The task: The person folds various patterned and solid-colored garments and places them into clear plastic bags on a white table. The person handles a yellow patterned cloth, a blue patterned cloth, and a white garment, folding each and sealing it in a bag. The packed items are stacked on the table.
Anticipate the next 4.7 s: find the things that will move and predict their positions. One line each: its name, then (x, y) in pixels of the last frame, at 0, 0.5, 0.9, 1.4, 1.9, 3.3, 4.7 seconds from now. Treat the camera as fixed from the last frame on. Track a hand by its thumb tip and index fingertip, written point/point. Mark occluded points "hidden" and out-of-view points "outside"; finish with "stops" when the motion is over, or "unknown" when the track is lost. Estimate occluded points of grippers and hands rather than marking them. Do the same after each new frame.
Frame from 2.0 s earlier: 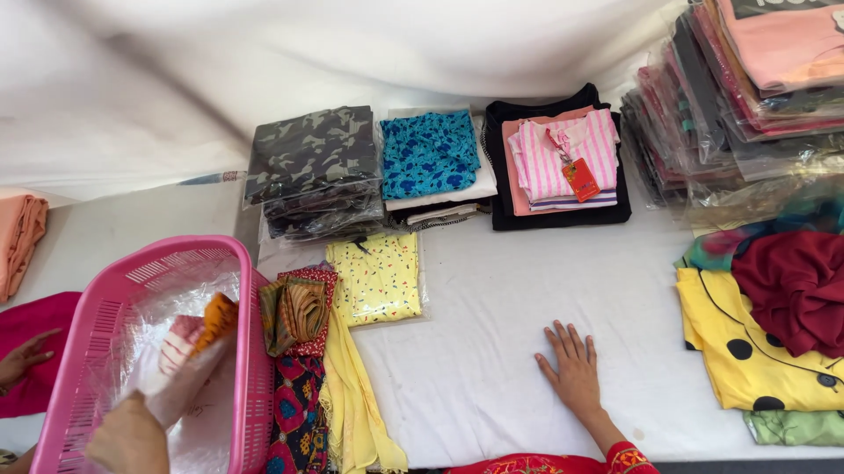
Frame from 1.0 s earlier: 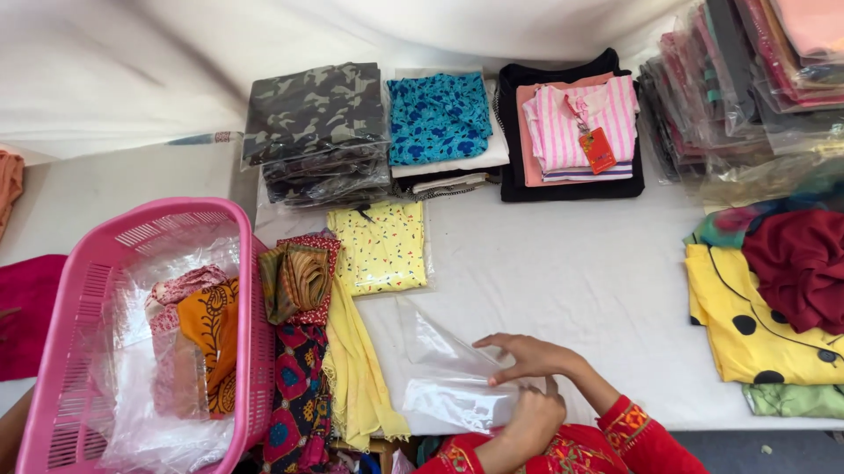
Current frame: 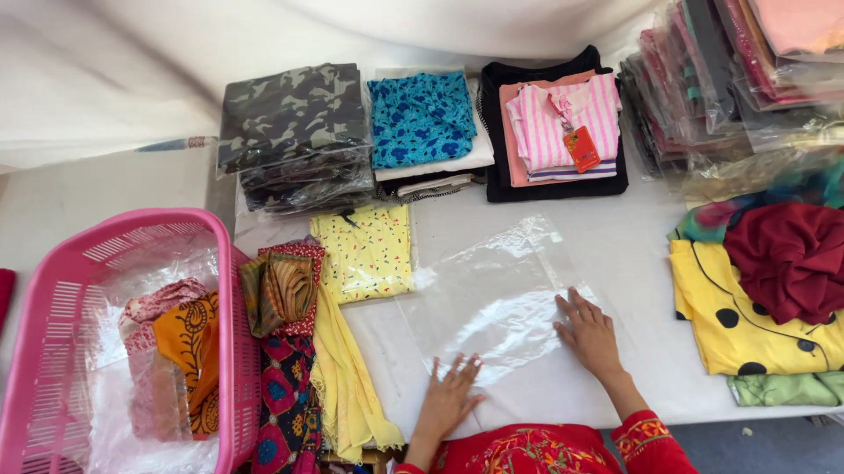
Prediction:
clear plastic bag: (494, 303) (447, 304) (441, 332) (495, 333) (446, 340) (416, 324) (416, 324)
blue floral garment: (421, 118) (421, 118) (421, 118) (421, 118) (421, 118) (420, 121) (491, 289)
left hand: (484, 397)/(480, 362) (505, 327)/(499, 299) (480, 297)/(468, 274) (468, 271)/(462, 268) (490, 399)/(482, 391) (513, 323)/(493, 292) (500, 326)/(500, 310)
right hand: (556, 327)/(557, 298) (531, 339)/(542, 308) (533, 332)/(537, 297) (550, 293)/(546, 287) (549, 323)/(537, 321) (466, 145)/(478, 133) (515, 302)/(534, 293)

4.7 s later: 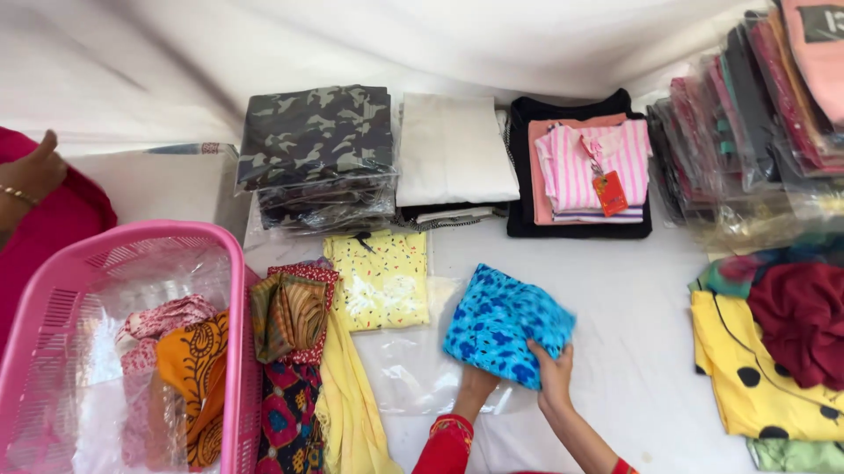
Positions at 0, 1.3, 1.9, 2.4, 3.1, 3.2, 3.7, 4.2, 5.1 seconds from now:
clear plastic bag: (422, 362) (416, 370) (414, 357) (433, 363) (443, 367) (450, 367) (459, 358) (480, 332) (492, 321)
blue floral garment: (508, 325) (504, 352) (540, 383) (569, 384) (561, 378) (553, 390) (545, 373) (514, 351) (502, 354)
left hand: (508, 360)/(508, 342) (484, 367)/(463, 330) (472, 349)/(466, 334) (511, 382)/(506, 339) (501, 360)/(502, 335) (506, 361)/(509, 337) (518, 358)/(522, 330) (558, 380)/(571, 356) (444, 345)/(455, 325)
right hand: (530, 340)/(549, 331) (505, 348)/(475, 331) (559, 381)/(549, 361) (585, 396)/(590, 369) (582, 386)/(575, 360) (575, 393)/(559, 360) (553, 383)/(548, 347) (532, 366)/(534, 338) (514, 358)/(518, 337)

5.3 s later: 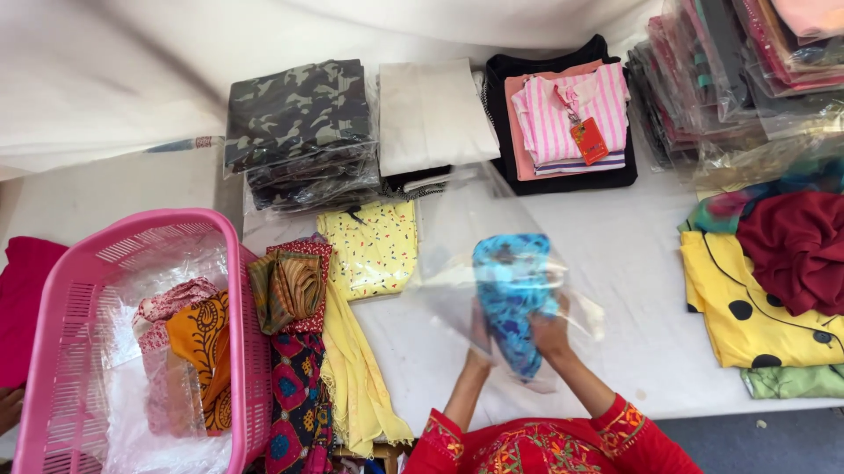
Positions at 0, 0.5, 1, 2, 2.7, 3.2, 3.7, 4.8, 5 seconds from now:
clear plastic bag: (494, 270) (519, 295) (521, 293) (518, 290) (519, 290) (524, 291) (524, 300) (500, 267) (501, 271)
blue floral garment: (514, 300) (528, 304) (527, 300) (505, 276) (500, 266) (500, 266) (500, 268) (492, 254) (495, 254)
left hand: (474, 305)/(493, 290) (454, 338)/(462, 330) (472, 342)/(480, 331) (499, 355)/(489, 338) (509, 363)/(489, 340) (496, 351)/(489, 344) (493, 360)/(490, 361) (447, 307)/(444, 298) (442, 304)/(438, 292)
right hand: (521, 306)/(526, 285) (524, 318)/(538, 272) (525, 313)/(535, 276) (488, 300)/(489, 268) (541, 325)/(550, 287) (610, 278)/(615, 271) (593, 290)/(591, 289) (585, 275)/(577, 264) (585, 277)/(577, 263)

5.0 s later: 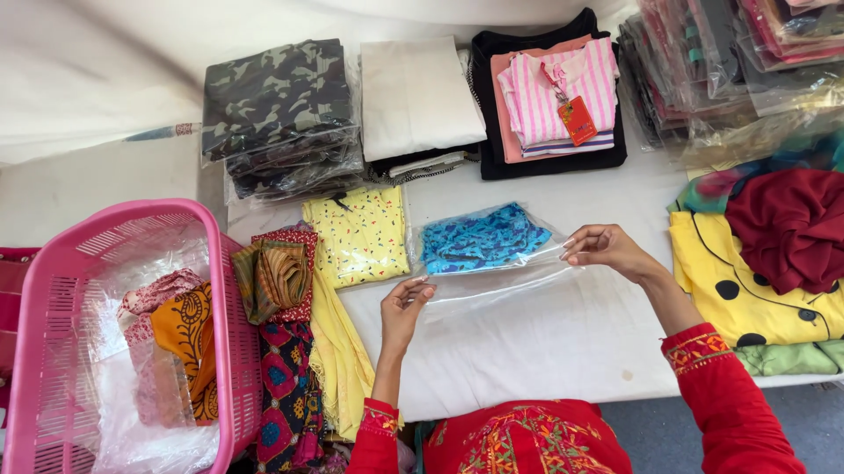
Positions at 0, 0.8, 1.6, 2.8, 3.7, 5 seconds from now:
clear plastic bag: (491, 257) (481, 240) (489, 287) (481, 278) (481, 278) (489, 274)
blue floral garment: (484, 240) (479, 235) (486, 283) (480, 274) (480, 274) (486, 268)
left hand: (430, 291)/(427, 279) (420, 274)/(417, 270) (445, 357)/(438, 354) (441, 302)/(428, 284) (473, 288)/(458, 258) (432, 296)/(431, 290)
right hand: (574, 261)/(566, 248) (562, 244)/(563, 241) (574, 332)/(569, 327) (532, 291)/(544, 268) (484, 288)/(493, 251) (544, 298)/(544, 298)

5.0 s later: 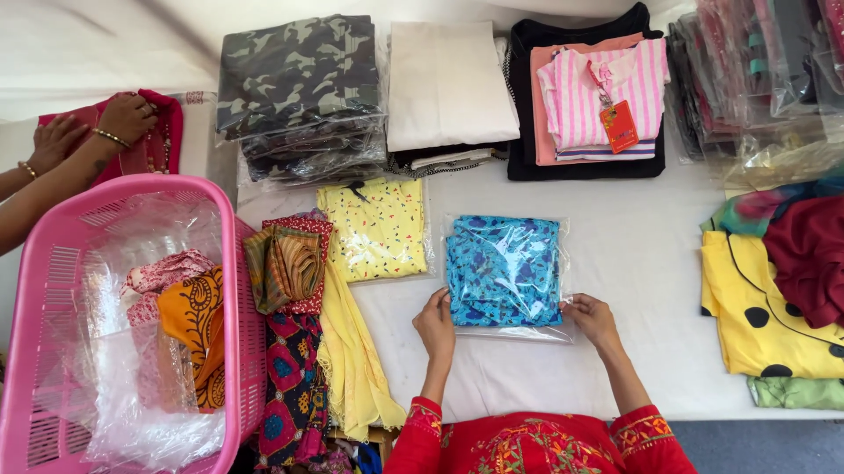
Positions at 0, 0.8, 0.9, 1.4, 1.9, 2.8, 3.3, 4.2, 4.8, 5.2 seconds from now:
clear plastic bag: (506, 276) (368, 237) (365, 236) stops
blue floral garment: (504, 270) (364, 232) stops
clear plastic bag: hidden hidden hidden hidden hidden (145, 378) (164, 352) (74, 367) (124, 348) (119, 354)
orange patterned cloth: (195, 329) (195, 329) (195, 329) (195, 329) (195, 329) (195, 329) (195, 329) (171, 341) (170, 344) (171, 335)
left hand: (447, 296)/(446, 289) (314, 267)/(307, 265) (309, 265)/(299, 265) (337, 275)/(322, 262) (362, 247)/(331, 231) (218, 367)/(185, 355) (171, 371)/(125, 380) (185, 381)/(170, 390) (224, 360)/(207, 353) (197, 351)/(191, 360)
right hand: (561, 304)/(561, 304) (420, 250)/(422, 248) (414, 248)/(417, 246) (437, 259)/(444, 244) (426, 255)/(431, 233) (590, 320)/(606, 294) stops

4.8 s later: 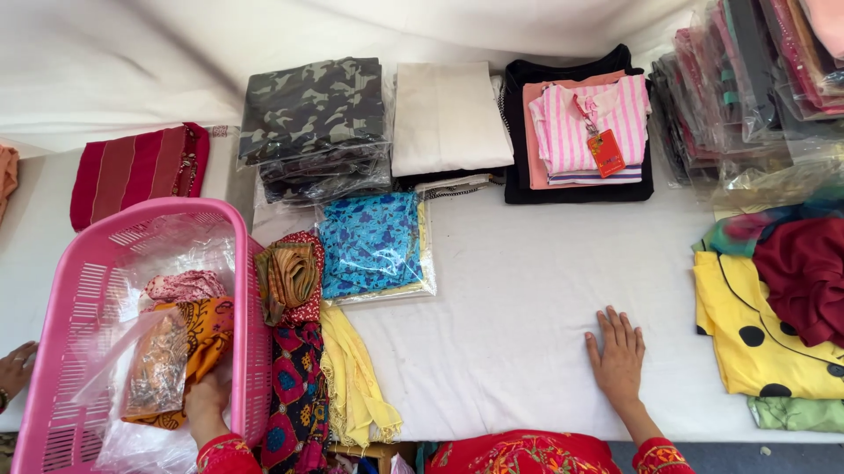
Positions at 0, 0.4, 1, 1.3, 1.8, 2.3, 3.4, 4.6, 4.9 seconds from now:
clear plastic bag: (142, 358) (138, 362) (148, 335) (124, 299) (451, 302) (485, 332) (477, 328) (455, 344) (449, 337)
orange patterned cloth: (185, 355) (187, 345) (180, 369) (163, 388) stops
pink and white patterned cloth: (185, 287) (185, 287) (215, 337) (213, 355) stops
left hand: (233, 375)/(218, 368) (209, 362)/(203, 372) (162, 345)/(151, 375) (239, 339)/(228, 366) (495, 353)/(497, 329) (527, 394)/(528, 374) (440, 350)/(454, 329) (522, 381)/(513, 334) (512, 387)/(508, 365)
right hand: (588, 335)/(602, 312) (587, 335)/(601, 311) (587, 336)/(601, 313) (588, 336)/(602, 312) (585, 329)/(599, 306) (497, 343)/(491, 308) (560, 311)/(558, 287) (534, 352)/(533, 336) (534, 391)/(525, 344)

